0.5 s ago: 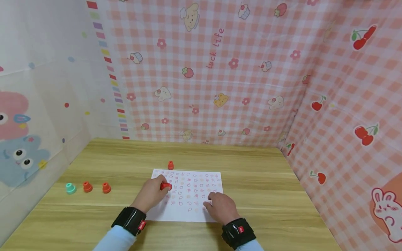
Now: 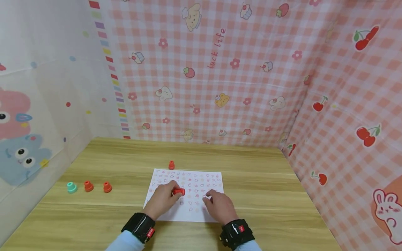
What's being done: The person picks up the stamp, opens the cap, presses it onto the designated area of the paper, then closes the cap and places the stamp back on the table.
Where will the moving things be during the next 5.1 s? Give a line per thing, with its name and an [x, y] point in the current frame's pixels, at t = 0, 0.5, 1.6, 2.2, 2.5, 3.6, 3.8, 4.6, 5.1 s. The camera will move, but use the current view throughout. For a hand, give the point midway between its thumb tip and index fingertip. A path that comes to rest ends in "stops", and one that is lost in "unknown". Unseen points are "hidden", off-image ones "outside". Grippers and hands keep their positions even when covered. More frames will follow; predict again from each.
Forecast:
small red stamp: [180, 192] [192, 195] [195, 195] [186, 189] [180, 186] [158, 193] [160, 195] [161, 197] [163, 198]
small stamp cap: hidden hidden [202, 195] [205, 188] stops
left hand: [181, 190] [193, 193] [197, 193] [189, 187] [183, 185] [163, 193] [163, 196] stops
right hand: [204, 194] [200, 189] [199, 189] [201, 185] stops

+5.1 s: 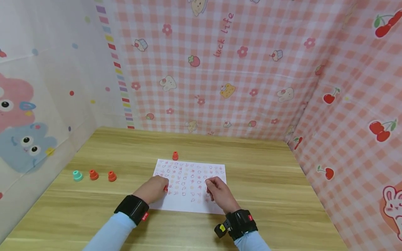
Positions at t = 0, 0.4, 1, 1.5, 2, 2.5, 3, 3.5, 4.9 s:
small red stamp: [166, 189] [166, 189] [167, 189] [167, 189] [166, 189] [166, 189] [167, 189] [165, 172] [197, 180]
left hand: [168, 188] [168, 189] [169, 187] [169, 188] [168, 189] [168, 189] [168, 189] [170, 173] [198, 179]

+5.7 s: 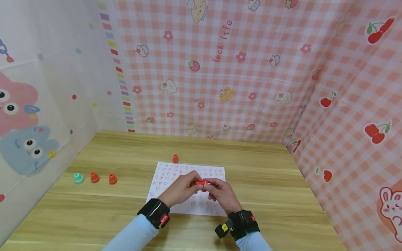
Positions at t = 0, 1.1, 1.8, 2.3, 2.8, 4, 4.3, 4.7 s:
small red stamp: [200, 183] [200, 182] [199, 183] [187, 179] [177, 181] [137, 175] [134, 176] [134, 178]
left hand: [202, 183] [203, 183] [200, 182] [190, 179] [181, 181] [140, 175] [137, 176] [136, 178]
right hand: [203, 180] [203, 179] [203, 178] [206, 178] [208, 183] [214, 189] stops

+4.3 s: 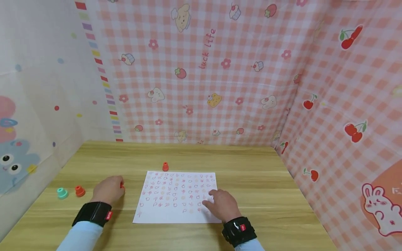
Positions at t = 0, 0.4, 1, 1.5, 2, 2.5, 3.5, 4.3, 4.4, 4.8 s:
left hand: [125, 186] [124, 188] [128, 180] [147, 177] [158, 171] [162, 165] [168, 163] [164, 162] [164, 162] [163, 167]

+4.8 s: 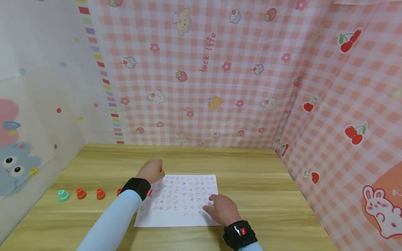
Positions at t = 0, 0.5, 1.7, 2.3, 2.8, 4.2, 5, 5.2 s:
small red stamp: [162, 170] [162, 173] [173, 187] [188, 193] [191, 198] [182, 185] [155, 193] [149, 198]
left hand: [163, 169] [165, 173] [174, 186] [187, 192] [191, 196] [185, 184] [158, 191] [153, 197]
right hand: [206, 200] [206, 199] [202, 195] [198, 188] [192, 191] [197, 185] stops

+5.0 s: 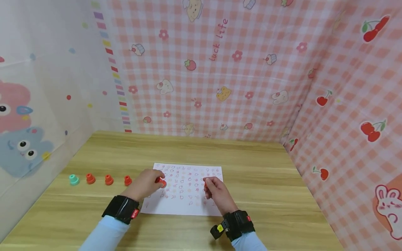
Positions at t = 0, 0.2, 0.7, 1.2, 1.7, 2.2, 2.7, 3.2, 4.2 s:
small red stamp: [162, 183] [156, 187] [154, 192] [156, 193] stops
left hand: [165, 181] [160, 186] [157, 193] [157, 193] stops

